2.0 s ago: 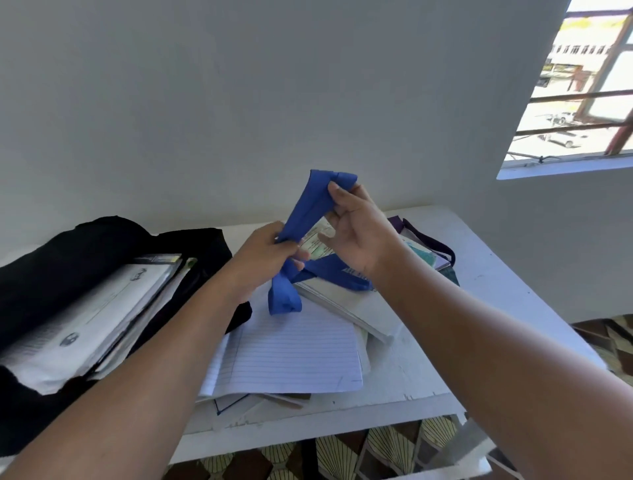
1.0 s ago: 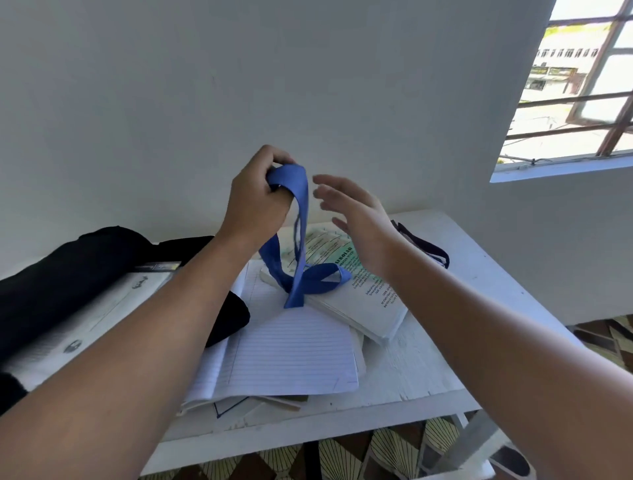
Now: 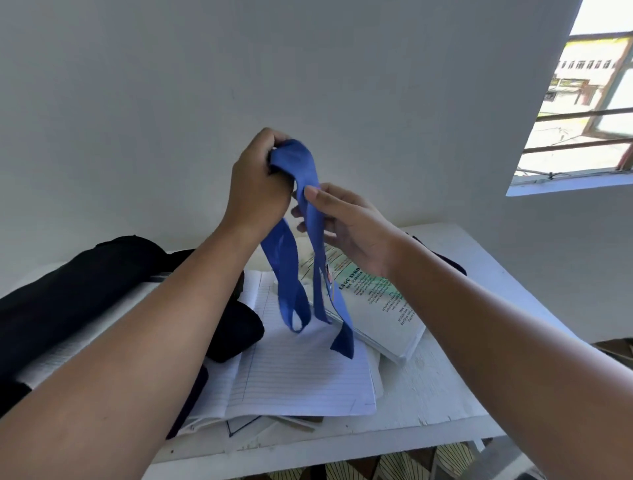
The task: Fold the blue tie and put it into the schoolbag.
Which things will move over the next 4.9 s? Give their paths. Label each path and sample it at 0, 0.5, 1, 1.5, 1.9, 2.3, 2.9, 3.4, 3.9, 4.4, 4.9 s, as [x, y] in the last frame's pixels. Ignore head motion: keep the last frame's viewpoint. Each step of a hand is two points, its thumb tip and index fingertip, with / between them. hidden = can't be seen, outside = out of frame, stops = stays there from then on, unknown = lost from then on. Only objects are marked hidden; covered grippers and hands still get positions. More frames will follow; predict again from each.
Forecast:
blue necktie: [309, 213] [308, 225] [305, 229] [311, 227] [309, 223] [303, 205] [312, 236] [317, 234] [333, 246] [303, 246] [190, 272]
left hand: [281, 173]/[295, 155] [277, 203]/[276, 206] [302, 172]/[308, 180] [305, 223]/[316, 215] [305, 250]/[314, 251] [278, 204]/[280, 210] [308, 200]/[313, 189] [331, 196]/[335, 185] [315, 224]/[328, 202] [299, 214]/[304, 212] [179, 235]/[183, 238]
right hand: [305, 196]/[302, 204] [301, 201]/[298, 198] [298, 195]/[301, 186] [305, 187]/[297, 193] [323, 186]/[316, 192] [324, 220]/[320, 214] [320, 199]/[316, 197] [318, 214]/[319, 196] [330, 222]/[324, 212] [311, 236]/[324, 229] [228, 236]/[233, 242]

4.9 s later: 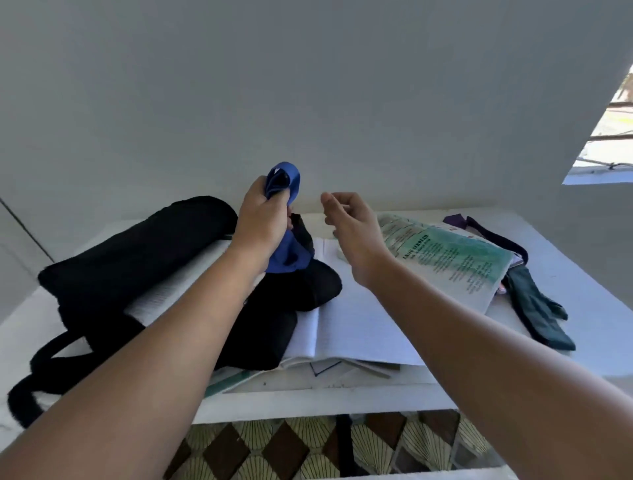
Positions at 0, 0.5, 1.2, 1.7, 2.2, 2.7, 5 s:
blue necktie: [287, 226] [197, 248] [41, 287] [24, 287] [83, 287] [64, 272] hidden
black backpack: [178, 277] [178, 277] [178, 277] [184, 288] [184, 284] [175, 295] [208, 291]
left hand: [280, 190]/[283, 193] [190, 206]/[195, 208] [29, 241]/[40, 243] [10, 248]/[17, 245] [71, 246]/[80, 243] [62, 233]/[82, 240] [130, 273]/[128, 275]
right hand: [325, 194]/[324, 202] [242, 212]/[244, 219] [104, 290]/[105, 271] [136, 268]/[139, 264] [106, 289]/[114, 292] [72, 256]/[103, 256] [112, 277]/[123, 285]

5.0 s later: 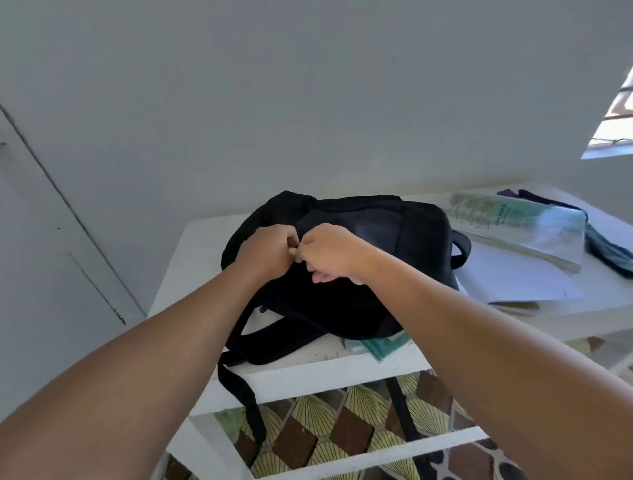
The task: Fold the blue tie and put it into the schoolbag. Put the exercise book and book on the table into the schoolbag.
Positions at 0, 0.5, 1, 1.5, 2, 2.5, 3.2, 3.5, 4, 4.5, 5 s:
black backpack: [341, 267] [339, 264] [332, 263] [323, 247] [323, 247] [323, 247] [323, 247] [323, 247] [323, 247] [323, 247] [315, 266]
teal Buku Nota exercise book: [514, 226] [514, 226] [514, 226] [514, 226] [514, 226] [509, 227] [546, 190] [561, 198] [567, 180] outside outside
teal Buku Nota exercise book with lined pages: [514, 275] [514, 275] [514, 275] [514, 275] [514, 275] [514, 275] [514, 275] [514, 275] [514, 275] [514, 275] [477, 244]
left hand: [294, 251]/[298, 252] [377, 273]/[374, 267] [234, 239]/[195, 255] [412, 192]/[400, 186] [487, 203]/[477, 205] [495, 254]/[467, 233] [501, 176]/[460, 208] [485, 185]/[489, 193] [489, 198]/[491, 187] [466, 256]/[445, 242] [406, 229]/[412, 224]
right hand: [305, 250]/[305, 259] [377, 209]/[370, 216] [301, 238]/[306, 218] [424, 198]/[420, 193] [489, 206]/[483, 203] [538, 225]/[564, 211] [554, 156]/[547, 160] [525, 170]/[501, 190] [538, 174]/[512, 199] [513, 211]/[522, 194] [452, 313]/[423, 277]

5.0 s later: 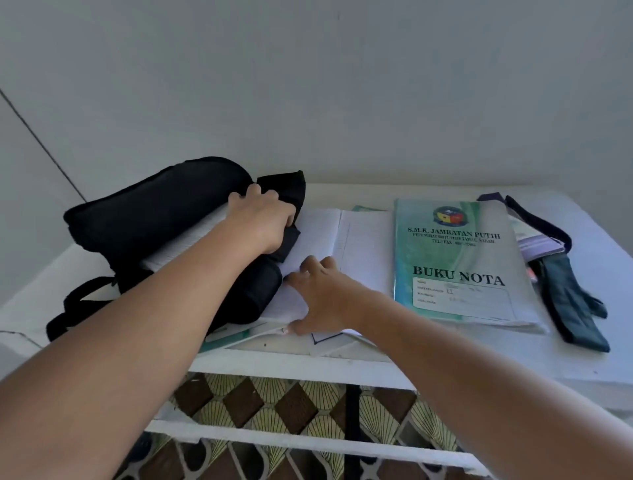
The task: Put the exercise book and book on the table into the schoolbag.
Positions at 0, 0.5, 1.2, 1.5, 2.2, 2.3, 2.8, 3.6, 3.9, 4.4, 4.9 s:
black backpack: [183, 247] [180, 242] [198, 232] [198, 232] [198, 232] [198, 232] [198, 232] [181, 246] [183, 243] [214, 223] [253, 220]
teal Buku Nota exercise book with lined pages: [341, 257] [327, 239] [403, 202] [360, 202] [458, 179] [464, 212] [465, 251] stops
teal Buku Nota exercise book with blank label: [237, 336] [237, 336] [237, 336] [237, 336] hidden hidden hidden [270, 300] [278, 278] [360, 243] [443, 244]
left hand: [269, 226]/[290, 220] [273, 224]/[283, 215] [368, 218]/[362, 226] [313, 209]/[323, 199] [398, 193]/[409, 172] [412, 217]/[417, 202] [381, 255]/[374, 223] [264, 220]/[263, 201] [252, 216]/[259, 192] [334, 187]/[323, 190] [432, 241]/[402, 238]
right hand: [290, 328]/[288, 281] [341, 230]/[323, 220] [378, 236]/[363, 221] [347, 232]/[337, 224] [488, 182]/[472, 206] [495, 213]/[502, 218] [445, 223]/[456, 211] [275, 270]/[297, 273] [301, 247]/[305, 249] [387, 192]/[381, 193] [492, 251]/[503, 255]

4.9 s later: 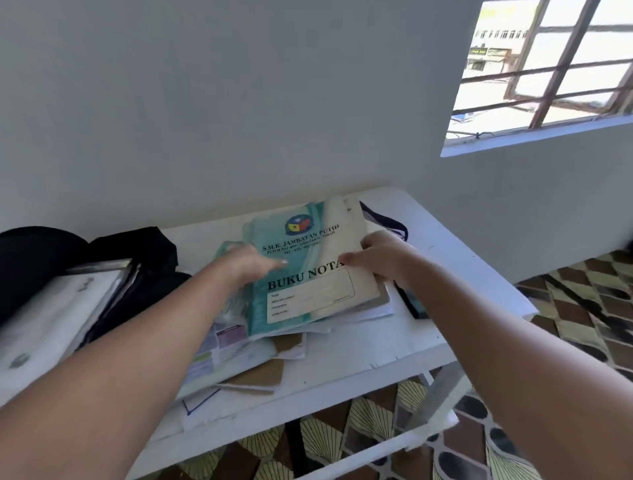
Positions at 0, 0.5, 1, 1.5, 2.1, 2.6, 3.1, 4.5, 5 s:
black backpack: [54, 302] [54, 302] [54, 302] [54, 302] [54, 302] [54, 302] [54, 302] [28, 338] [4, 330]
teal Buku Nota exercise book with blank label: [305, 262] [322, 271] [295, 246] [255, 223] [269, 207] [198, 261] [151, 245] hidden [18, 333]
left hand: [291, 264]/[269, 266] [305, 268]/[284, 261] [260, 217]/[250, 213] [250, 235]/[228, 217] [245, 225]/[248, 225] [142, 254]/[163, 231] [45, 216]/outside outside [176, 246]/[174, 241]
right hand: [340, 260]/[350, 260] [336, 270]/[366, 248] [318, 231]/[324, 234] [283, 234]/[289, 220] [298, 206]/[298, 211] [286, 230]/[288, 230] [218, 229]/[225, 236] unknown

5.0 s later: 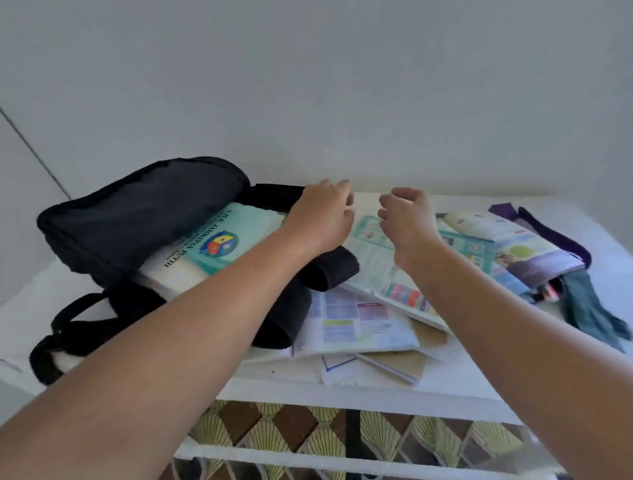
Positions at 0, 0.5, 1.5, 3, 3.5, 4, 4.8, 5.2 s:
black backpack: [183, 252] [183, 252] [183, 252] [177, 254] [176, 255] [181, 252] [220, 244] [220, 244]
OMG Modul Bahasa Melayu workbook: [415, 269] [420, 274] [379, 226] [489, 273] stops
textbook with colourful pages: [331, 322] [331, 322] [331, 322] [322, 300] [318, 299] [324, 288] [418, 291] [415, 292]
left hand: [347, 210]/[344, 206] [436, 291]/[415, 270] [355, 174]/[380, 185] [304, 275]/[299, 270] [305, 276]/[301, 271] [289, 275]/[302, 261] [397, 289]/[340, 262] [355, 270]/[315, 245]
right hand: [384, 201]/[391, 192] [467, 262]/[500, 243] [430, 202]/[436, 206] [361, 293]/[388, 278] [353, 296]/[409, 252] [373, 264]/[372, 261] [507, 275]/[505, 262] [503, 276]/[502, 262]

